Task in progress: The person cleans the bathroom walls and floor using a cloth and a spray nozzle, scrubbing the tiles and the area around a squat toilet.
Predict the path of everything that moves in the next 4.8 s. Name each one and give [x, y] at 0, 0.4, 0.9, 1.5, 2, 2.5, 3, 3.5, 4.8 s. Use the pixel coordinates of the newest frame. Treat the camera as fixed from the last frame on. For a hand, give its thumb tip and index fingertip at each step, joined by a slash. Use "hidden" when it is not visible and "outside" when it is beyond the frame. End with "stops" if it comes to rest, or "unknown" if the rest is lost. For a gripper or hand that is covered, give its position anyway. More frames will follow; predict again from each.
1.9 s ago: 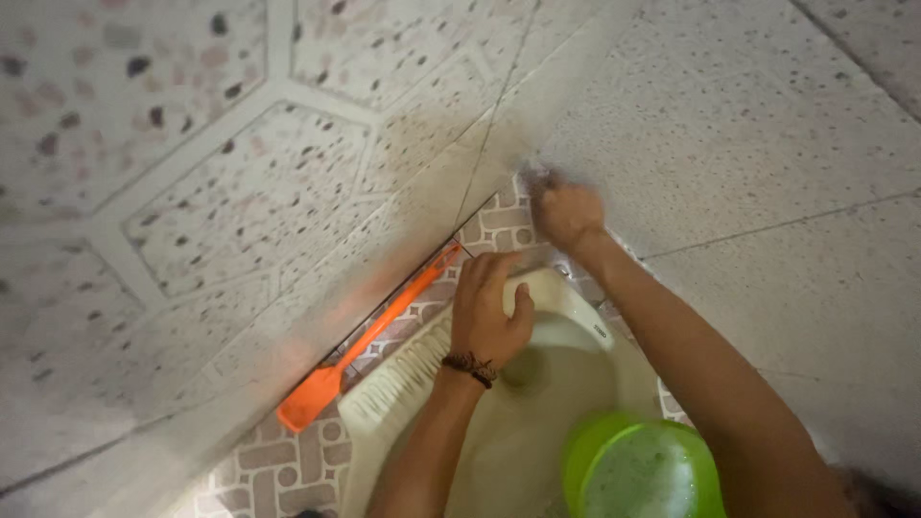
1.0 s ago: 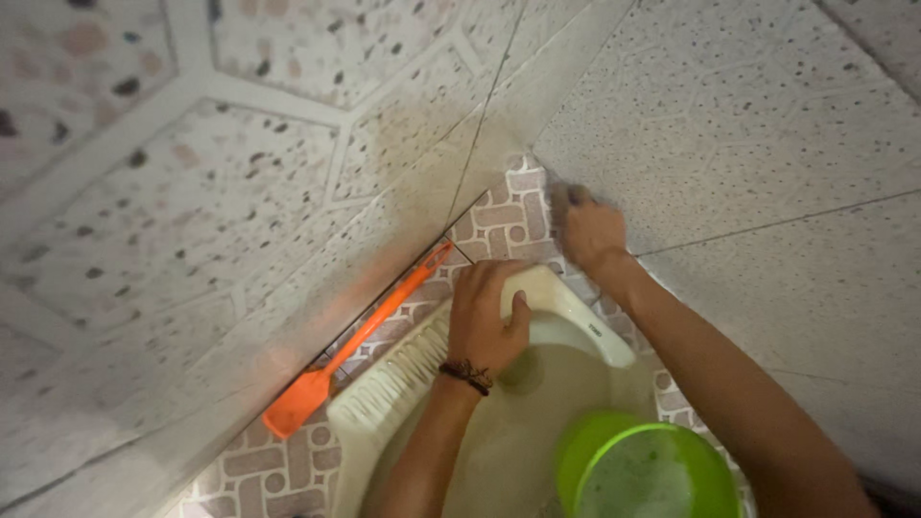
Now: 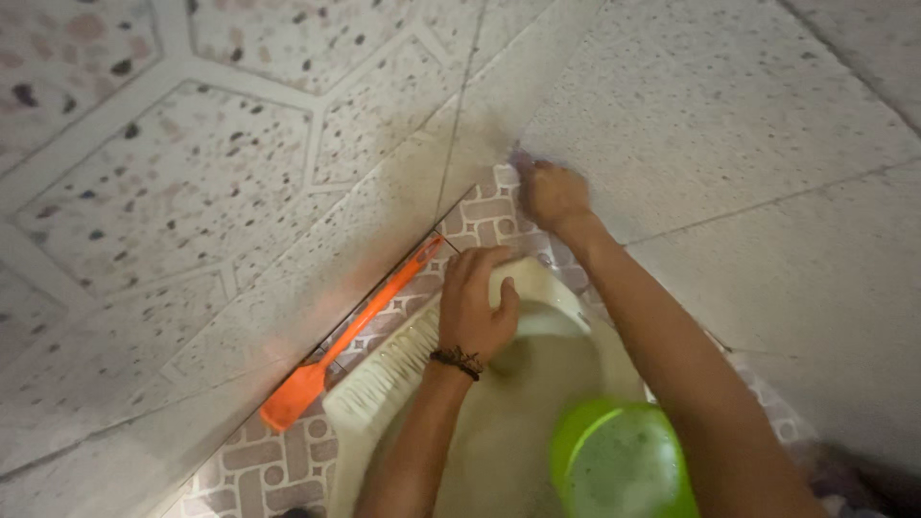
small blue-gray scrubbing cloth: [522, 163] [545, 170] [544, 170] [532, 186] [539, 187] [563, 190] [546, 187] [516, 174] [629, 340]
left hand: [506, 283]/[505, 251] [506, 287]/[502, 254] [511, 290]/[512, 256] [517, 303]/[521, 270] [517, 306]/[521, 273] [526, 300]/[534, 246] [525, 297]/[528, 250] [516, 307]/[514, 257] [544, 319]/[553, 278]
right hand: [535, 190]/[526, 171] [546, 191]/[539, 163] [542, 195]/[541, 174] [533, 203]/[534, 183] [534, 198]/[544, 182] [570, 207]/[563, 188] [556, 214]/[550, 186] [529, 194]/[521, 176] [657, 362]/[613, 334]

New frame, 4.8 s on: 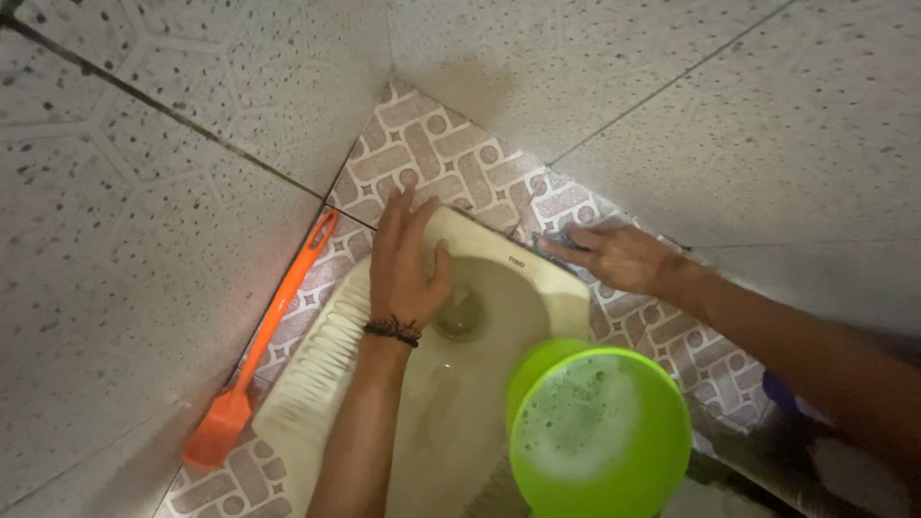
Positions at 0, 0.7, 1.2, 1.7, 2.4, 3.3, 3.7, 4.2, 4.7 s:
small blue-gray scrubbing cloth: [558, 240] [508, 175] [435, 95] [435, 123] [429, 167] [417, 65] [450, 71] [504, 150] [663, 466]
left hand: [439, 244]/[432, 198] [428, 210]/[411, 165] [406, 211]/[385, 169] [414, 217]/[391, 177] [412, 205]/[391, 164] [424, 205]/[403, 167] [456, 200]/[439, 162] [501, 207]/[490, 169] [633, 374]/[645, 358]
right hand: [594, 255]/[538, 239] [528, 198]/[494, 177] [453, 100]/[439, 97] [448, 144]/[440, 135] [455, 153]/[446, 145] [441, 80]/[423, 73] [471, 91]/[445, 76] [527, 163]/[520, 151] [747, 428]/[742, 424]

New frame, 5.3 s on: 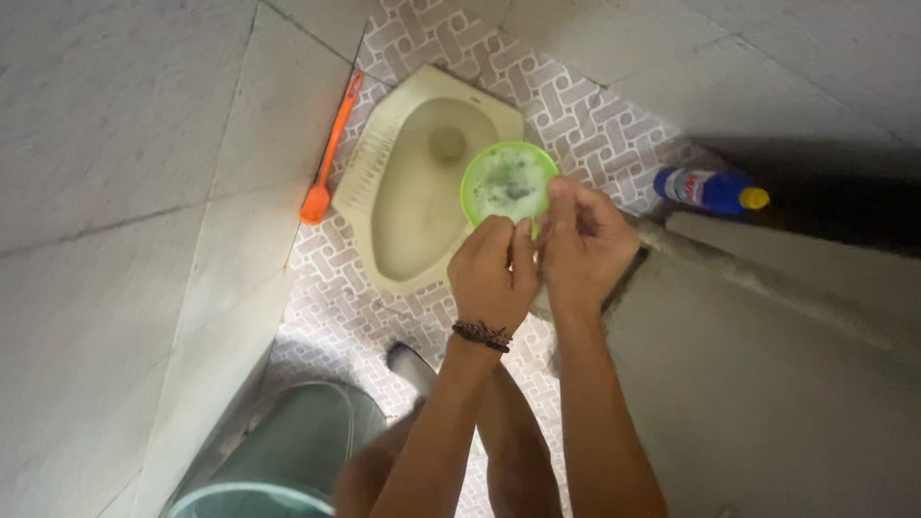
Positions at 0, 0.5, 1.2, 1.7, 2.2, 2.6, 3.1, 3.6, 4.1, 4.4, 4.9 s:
left hand: [524, 225]/[515, 247] [338, 517]/[308, 507] outside outside outside unknown
right hand: [559, 189]/[554, 197] [375, 409]/[382, 370] outside outside outside unknown

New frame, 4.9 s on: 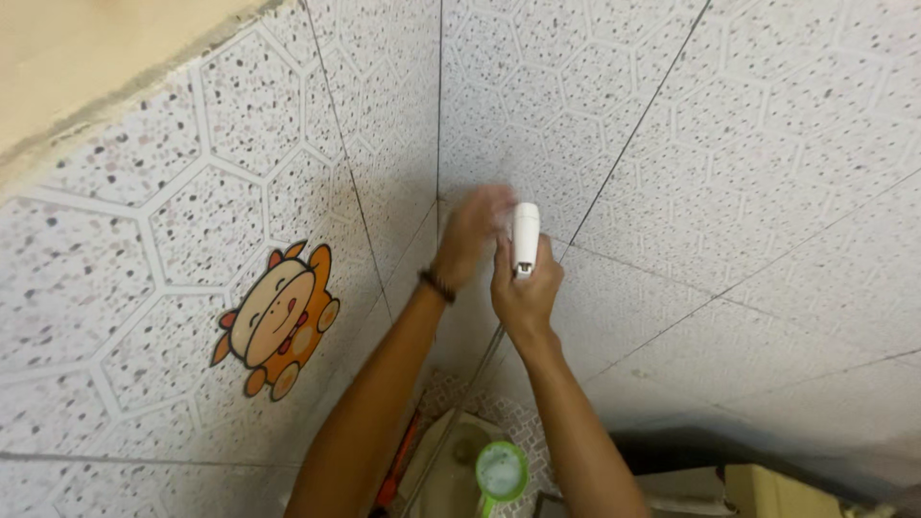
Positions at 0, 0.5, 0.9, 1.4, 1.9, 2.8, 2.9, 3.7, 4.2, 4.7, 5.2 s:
white spray nozzle with metal hose: [525, 237] [441, 257] [421, 257] [446, 289] [484, 300] [473, 286] [469, 265] [532, 275] [560, 279] [574, 292] [623, 266]
left hand: [506, 209]/[511, 190] [468, 264]/[455, 270] [443, 263]/[434, 275] [472, 293]/[452, 300] [512, 302]/[486, 313] [501, 291]/[489, 281] [476, 279]/[481, 259] [475, 276]/[466, 289] [518, 202]/[524, 218] [546, 193]/[548, 204] [581, 176]/[580, 187]
right hand: [501, 240]/[510, 250] [430, 265]/[441, 262] [416, 288]/[421, 293] [455, 165]/[447, 199] [504, 132]/[490, 177] [495, 190]/[470, 199] [493, 226]/[459, 212] [505, 264]/[496, 278] [537, 264]/[536, 279] [545, 277]/[547, 288] [586, 245]/[589, 249]

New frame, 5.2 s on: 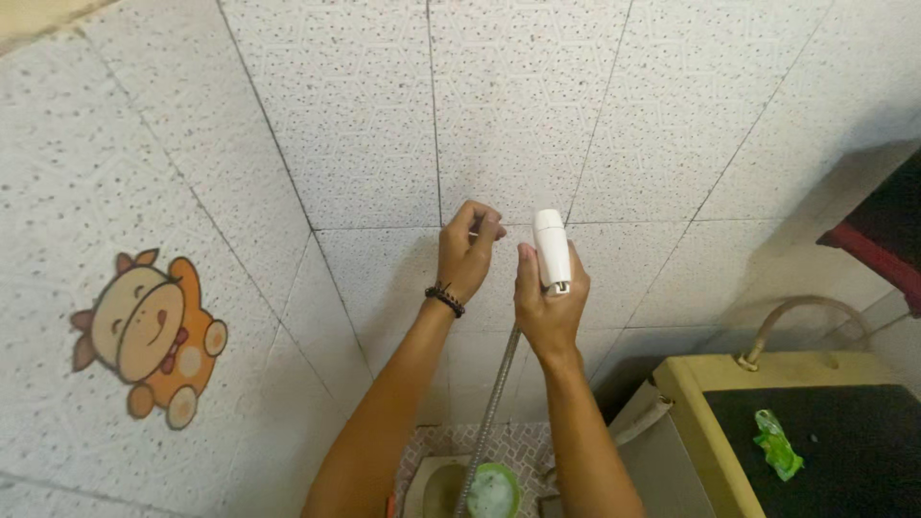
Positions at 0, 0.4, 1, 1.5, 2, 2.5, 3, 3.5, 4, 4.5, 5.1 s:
white spray nozzle with metal hose: [551, 250] [608, 282] [655, 327] [664, 352] [729, 383] [743, 383] [763, 404] [742, 387] [765, 392] [676, 360] [462, 329]
left hand: [495, 211]/[498, 219] [551, 212]/[556, 221] [645, 197]/[644, 237] [596, 253]/[591, 265] [631, 280]/[626, 284] [638, 281]/[633, 284] [645, 281]/[640, 287] [677, 299]/[669, 300] [676, 304]/[668, 297] [615, 299]/[610, 293] [386, 315]/[393, 313]
right hand: [522, 247]/[525, 251] [579, 277]/[581, 285] [630, 321]/[630, 331] [634, 345]/[636, 355] [696, 369]/[694, 378] [713, 375]/[705, 391] [730, 392]/[711, 401] [713, 375]/[698, 386] [732, 377]/[713, 385] [649, 352]/[646, 360] [445, 338]/[450, 341]

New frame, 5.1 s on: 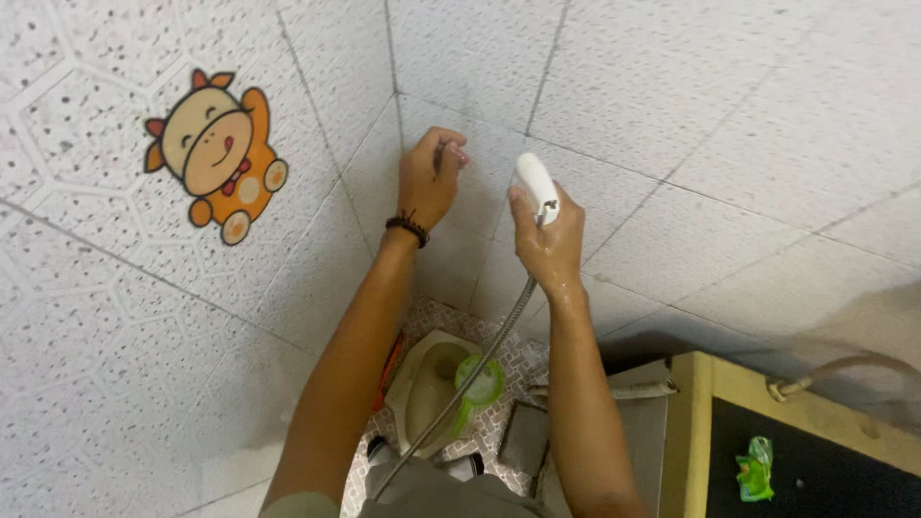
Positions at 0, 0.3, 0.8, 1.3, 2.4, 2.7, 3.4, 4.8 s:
white spray nozzle with metal hose: [537, 187] [509, 211] [462, 230] [520, 242] [594, 299] [597, 300] [594, 294] [615, 334]
left hand: [451, 144]/[460, 144] [419, 169]/[427, 170] [434, 169]/[438, 177] [483, 175]/[472, 202] [544, 226]/[543, 221] [550, 231]/[548, 228] [552, 234]/[551, 231] [578, 253]/[579, 251]
right hand: [513, 192]/[517, 196] [484, 216]/[487, 219] [446, 233]/[452, 239] [496, 238]/[500, 246] [580, 292]/[582, 297] [576, 291]/[577, 294] [578, 285]/[579, 290] [595, 321]/[598, 326]

